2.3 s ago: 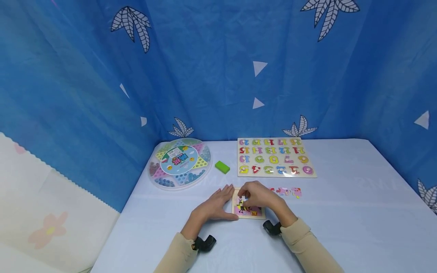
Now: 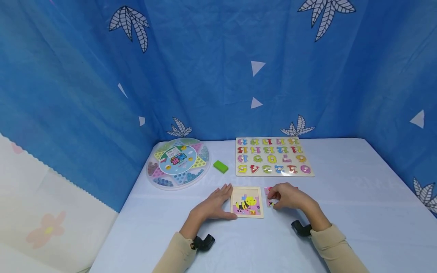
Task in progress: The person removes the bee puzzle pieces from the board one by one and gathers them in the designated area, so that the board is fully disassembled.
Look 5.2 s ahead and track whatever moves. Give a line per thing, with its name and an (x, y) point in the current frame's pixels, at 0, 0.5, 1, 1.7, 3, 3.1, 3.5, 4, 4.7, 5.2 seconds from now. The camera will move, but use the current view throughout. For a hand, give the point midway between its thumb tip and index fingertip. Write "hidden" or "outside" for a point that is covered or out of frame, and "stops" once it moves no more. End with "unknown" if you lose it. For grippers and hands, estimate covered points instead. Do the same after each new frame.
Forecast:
right hand: (271, 208) (271, 207) (272, 207) (269, 206) (245, 204) stops

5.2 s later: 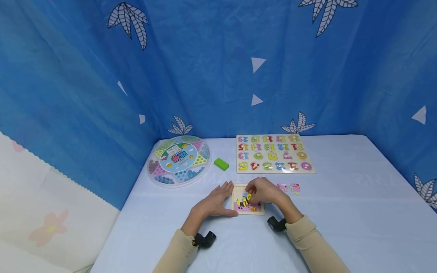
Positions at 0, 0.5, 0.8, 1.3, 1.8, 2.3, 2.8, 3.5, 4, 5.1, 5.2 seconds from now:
jigsaw piece with striped bee body: (247, 196) (248, 197) (252, 198) (261, 198) (271, 199) (279, 198) (285, 198) (287, 199) (287, 200) hidden hidden
right hand: (247, 200) (248, 201) (252, 200) (262, 201) (272, 202) (281, 200) (286, 202) (287, 202) (287, 202) (259, 200) (256, 201)

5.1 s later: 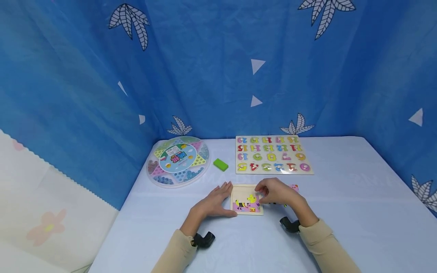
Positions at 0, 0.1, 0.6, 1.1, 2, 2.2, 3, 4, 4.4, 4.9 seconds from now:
jigsaw piece with yellow bee face: (253, 199) (253, 199) (253, 199) (253, 199) (253, 198) (253, 197) (253, 197) (264, 197) (273, 197) (285, 197)
right hand: (257, 200) (254, 201) (252, 205) (253, 205) (254, 203) (254, 202) (254, 200) (266, 201) (276, 201) (287, 201)

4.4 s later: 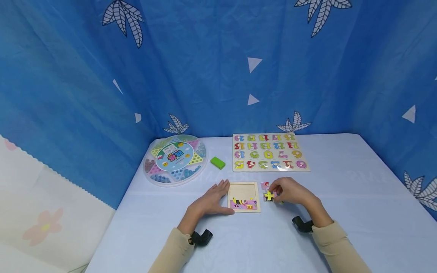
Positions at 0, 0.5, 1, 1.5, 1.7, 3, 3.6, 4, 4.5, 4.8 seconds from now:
jigsaw piece with yellow bee face: (270, 196) (282, 195) (288, 195) (293, 197) stops
right hand: (272, 200) (283, 199) (290, 199) (295, 201) (295, 201) (290, 200) (271, 200) (253, 203) (239, 205) (235, 206)

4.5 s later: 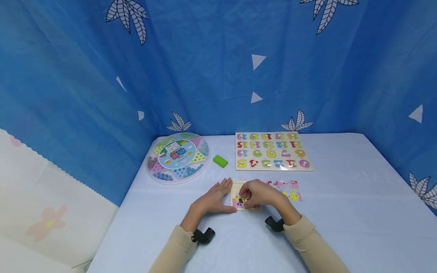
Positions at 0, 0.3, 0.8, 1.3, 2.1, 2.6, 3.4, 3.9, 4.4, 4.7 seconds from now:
pink corner jigsaw piece with bee tail: (238, 202) (238, 201) (237, 201) (237, 201) (237, 201) (237, 200) (239, 200) (250, 198) (260, 201) (267, 202)
right hand: (242, 204) (238, 205) (237, 205) (238, 205) (237, 205) (237, 205) (240, 203) (252, 202) (261, 204) (268, 206)

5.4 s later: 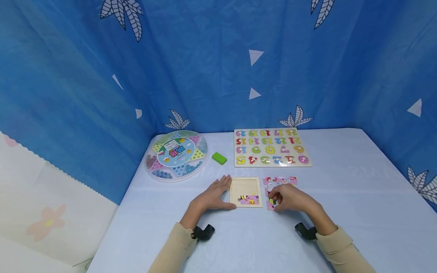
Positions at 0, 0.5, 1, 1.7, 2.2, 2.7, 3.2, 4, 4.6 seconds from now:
right hand: (272, 208) (272, 208) (272, 208) (263, 206) (246, 204) stops

